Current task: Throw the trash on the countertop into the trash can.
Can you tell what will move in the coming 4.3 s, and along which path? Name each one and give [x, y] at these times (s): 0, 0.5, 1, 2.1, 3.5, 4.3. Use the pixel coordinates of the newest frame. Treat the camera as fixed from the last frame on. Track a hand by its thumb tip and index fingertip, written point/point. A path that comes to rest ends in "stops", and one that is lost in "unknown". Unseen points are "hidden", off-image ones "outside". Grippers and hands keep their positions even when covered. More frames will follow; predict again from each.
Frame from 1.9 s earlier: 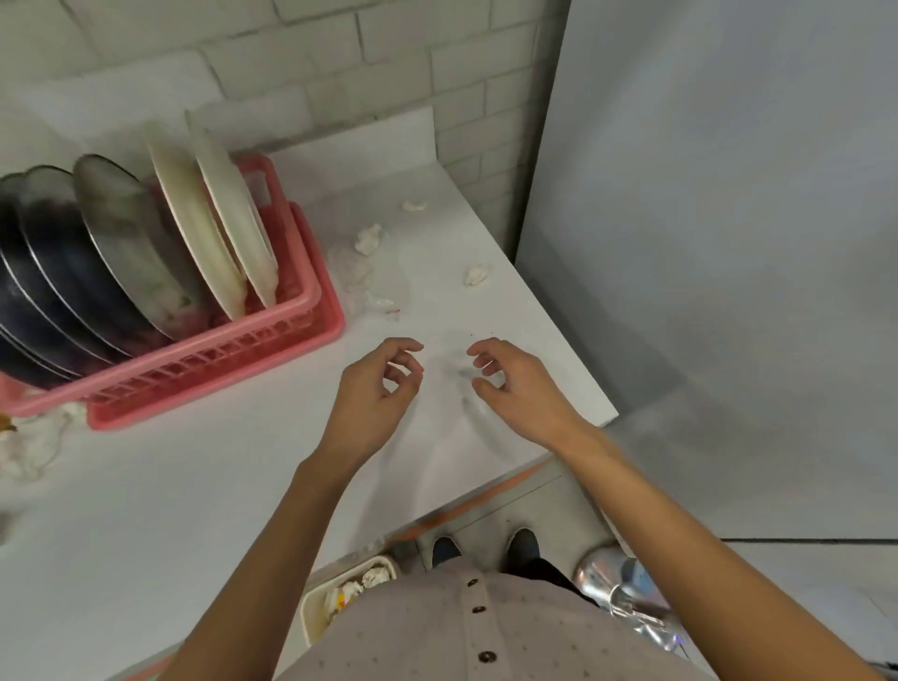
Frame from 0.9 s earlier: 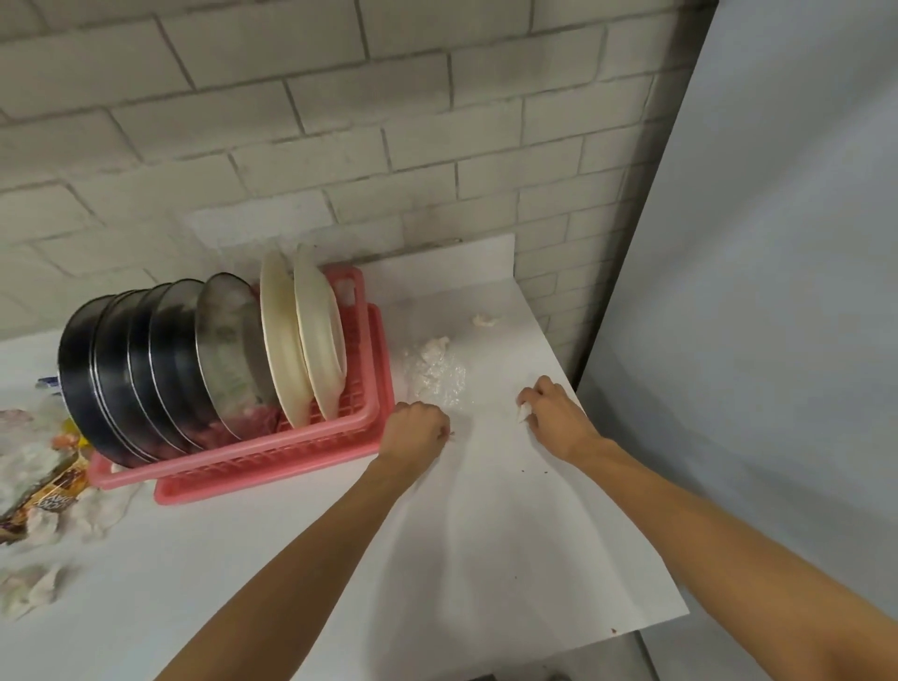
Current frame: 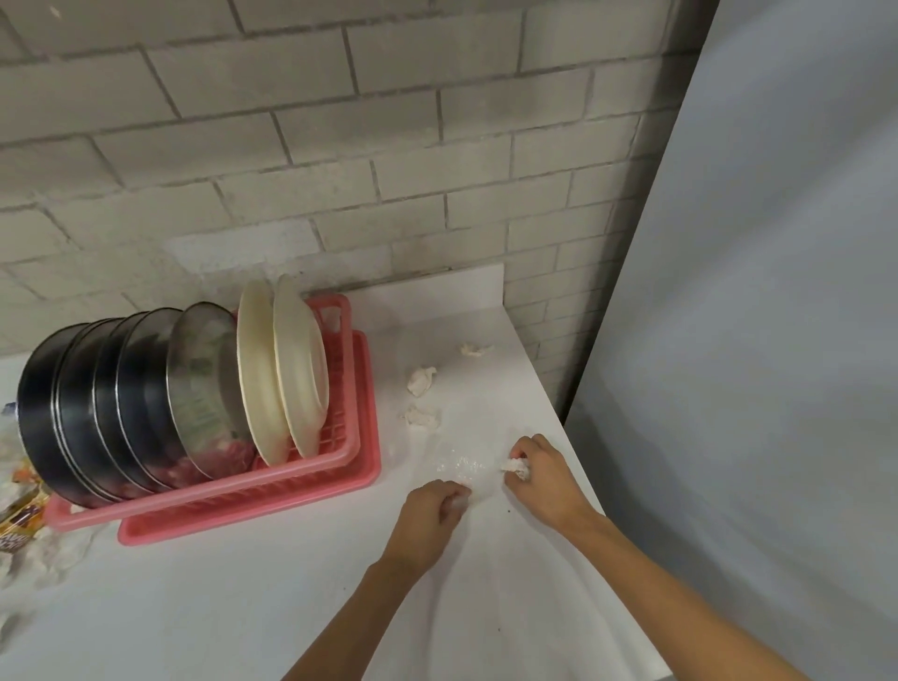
clear plastic wrapper: [463, 473] [422, 511] [359, 539] outside outside hidden
crumpled white tissue: [516, 466] [506, 490] [439, 548] outside outside outside
left hand: [460, 506]/[469, 504] [434, 505]/[417, 532] [360, 552]/[358, 548] outside outside outside
right hand: [513, 474]/[513, 467] [488, 492]/[493, 495] [432, 549]/[421, 535] outside outside outside

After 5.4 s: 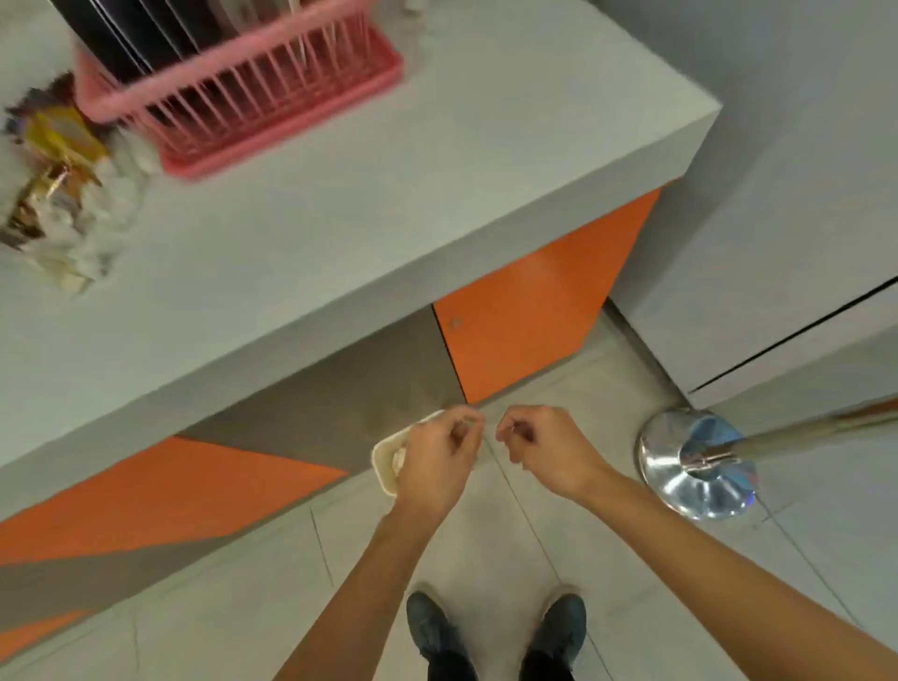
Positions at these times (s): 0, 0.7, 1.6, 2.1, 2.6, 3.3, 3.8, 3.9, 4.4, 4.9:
white tissue wad: outside outside outside outside outside outside outside outside [477, 76] [399, 216]
small white tissue scrap: outside outside outside outside outside outside outside outside [545, 45] [493, 185]
left hand: [478, 417]/[486, 421] [469, 79]/[497, 71] outside outside outside outside outside outside [497, 69]/[500, 69] [413, 218]/[424, 200]
right hand: [512, 430]/[497, 438] [577, 65]/[567, 95] outside outside outside outside outside outside [506, 55]/[518, 62] [444, 182]/[483, 212]

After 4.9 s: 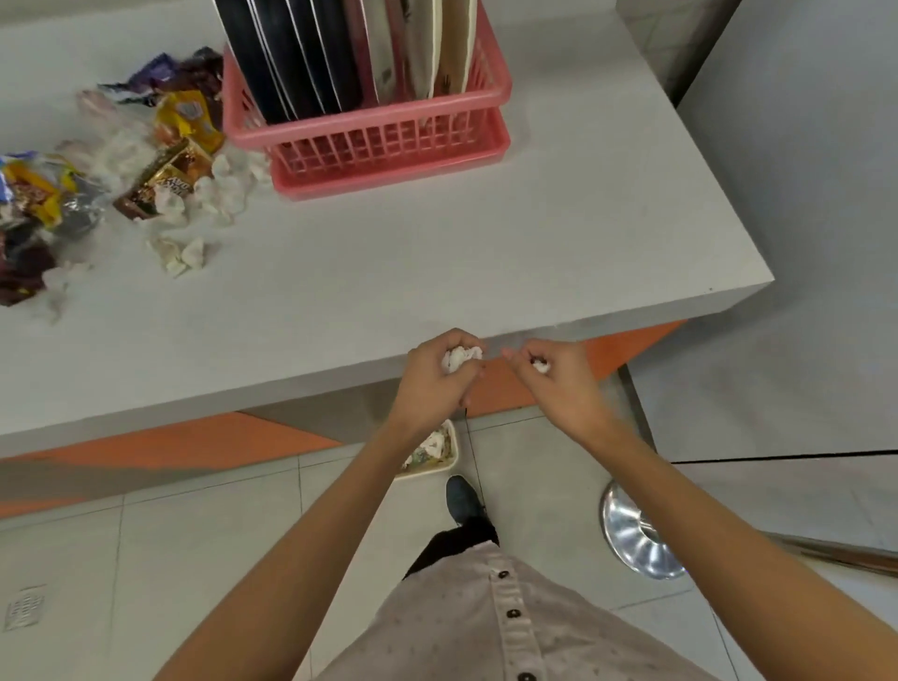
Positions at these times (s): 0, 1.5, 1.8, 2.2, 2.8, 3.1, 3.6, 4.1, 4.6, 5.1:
white tissue wad: [462, 358] [387, 460] [397, 467] hidden hidden hidden hidden hidden hidden hidden
small white tissue scrap: [540, 365] [427, 463] hidden hidden hidden hidden hidden hidden hidden hidden
left hand: [472, 365]/[485, 356] [393, 469]/[389, 455] [391, 454]/[382, 441] [383, 473]/[387, 471] [324, 533]/[337, 522] [251, 555]/[266, 548] [63, 598]/[90, 577] outside outside outside
right hand: [504, 349]/[527, 382] [415, 472]/[425, 456] [415, 471]/[430, 453] [410, 478]/[411, 471] [355, 530]/[352, 526] [286, 552]/[281, 539] [149, 548]/[152, 530] [77, 419]/[85, 411] [17, 319]/[27, 319] [11, 267]/[20, 256]

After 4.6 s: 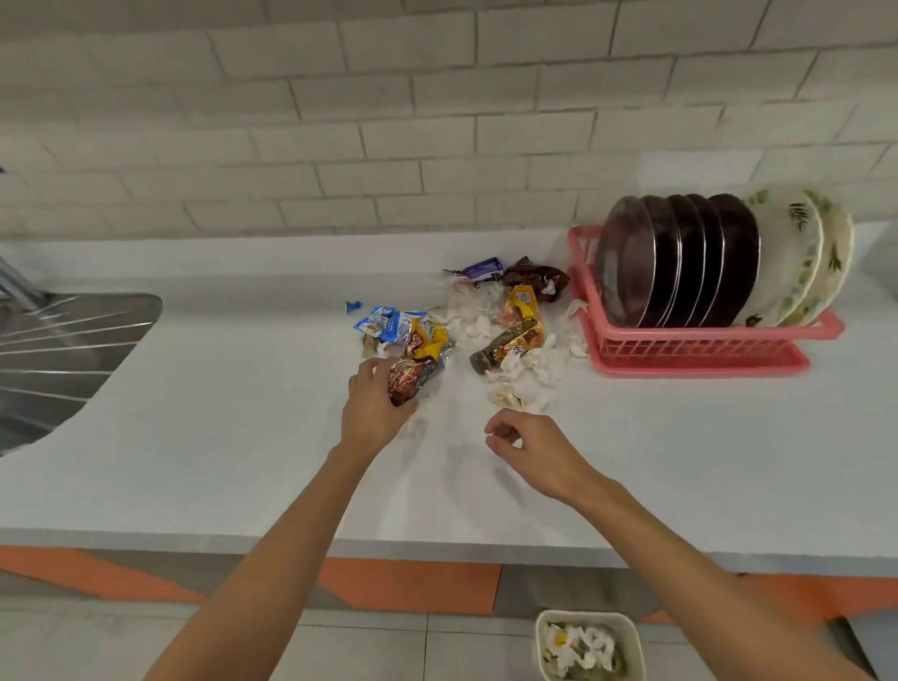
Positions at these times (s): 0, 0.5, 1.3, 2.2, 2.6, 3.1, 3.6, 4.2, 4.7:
dark red-brown snack wrapper: [407, 379] [385, 378] [461, 359] [509, 376] [522, 379] [501, 365] [499, 379] [497, 397] [539, 437]
left hand: [416, 402]/[394, 362] [387, 381]/[384, 355] [443, 347]/[455, 357] [463, 373]/[478, 376] [480, 353]/[504, 376] [494, 342]/[523, 337] unknown
right hand: [489, 438]/[487, 438] [480, 397]/[479, 389] [427, 374]/[447, 309] [482, 346]/[485, 356] [501, 352]/[511, 368] [496, 334]/[488, 339] [501, 351]/[487, 354] [485, 392]/[484, 344] [534, 438]/[525, 394]

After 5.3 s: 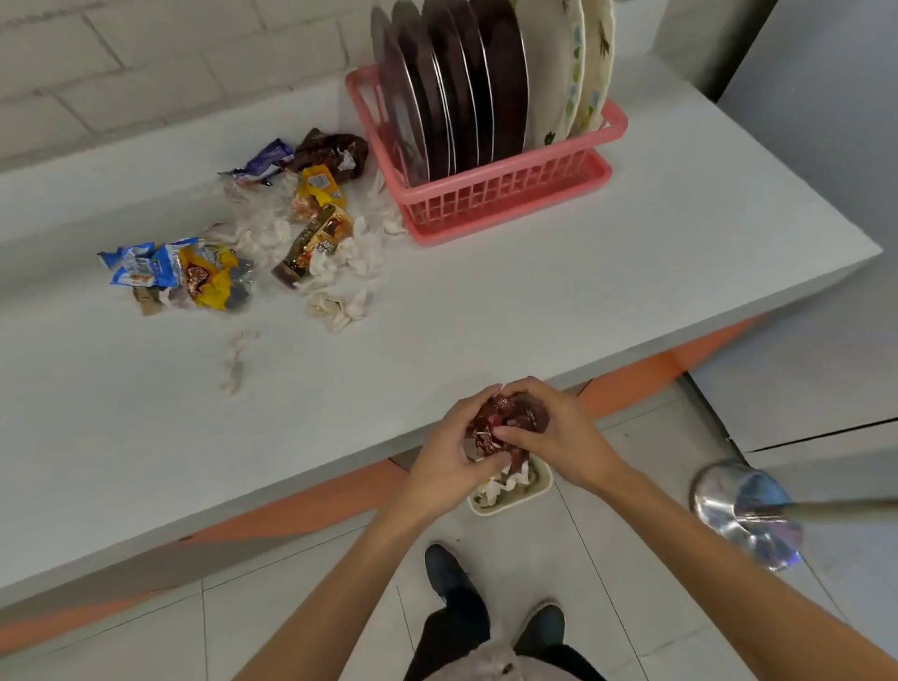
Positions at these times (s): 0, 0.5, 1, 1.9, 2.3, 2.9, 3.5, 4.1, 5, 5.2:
dark red-brown snack wrapper: [502, 425] [529, 499] [501, 486] [496, 499] stops
twisted white tissue strip: [236, 359] [236, 359] [236, 359] [236, 359] [236, 359] [236, 359] [236, 359] [236, 359] [256, 373] [263, 372]
left hand: [514, 457]/[503, 390] [551, 521]/[537, 478] [511, 498]/[508, 473] [490, 505]/[502, 480] [505, 501]/[513, 500] [508, 554]/[520, 554] [387, 553]/[403, 531] [285, 467]/[278, 425] [231, 383]/[250, 372] [243, 383]/[252, 373]
right hand: [494, 433]/[495, 397] [566, 491]/[560, 476] [558, 519]/[554, 520] [541, 522]/[536, 522] [545, 520]/[536, 511] [536, 550]/[526, 554] [446, 533]/[433, 520] [361, 430]/[355, 387] [345, 325]/[332, 293] [338, 321]/[310, 298]

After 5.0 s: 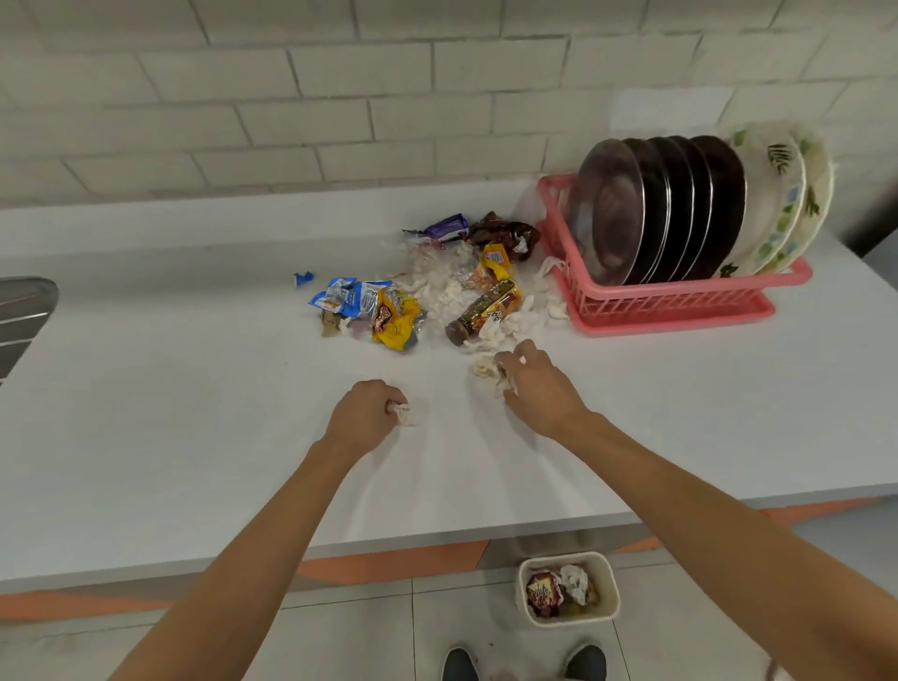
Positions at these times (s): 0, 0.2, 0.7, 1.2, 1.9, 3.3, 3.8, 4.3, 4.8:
twisted white tissue strip: [401, 413] [411, 414] [426, 407] [509, 471] [664, 640] hidden hidden hidden hidden
crumpled stained tissue: [492, 371] [481, 371] [481, 395] [569, 472] [756, 643] [595, 604] hidden hidden hidden
left hand: [386, 418]/[403, 410] [399, 420]/[408, 413] [424, 417]/[418, 414] [494, 474]/[524, 474] [715, 671]/[721, 661] [575, 591]/[572, 572] [622, 648]/[635, 635] outside outside
right hand: [511, 390]/[501, 357] [497, 384]/[473, 356] [475, 419]/[475, 379] [557, 483]/[553, 463] outside/[741, 637] [599, 600]/[591, 578] [653, 645]/[644, 646] outside/[769, 650] outside

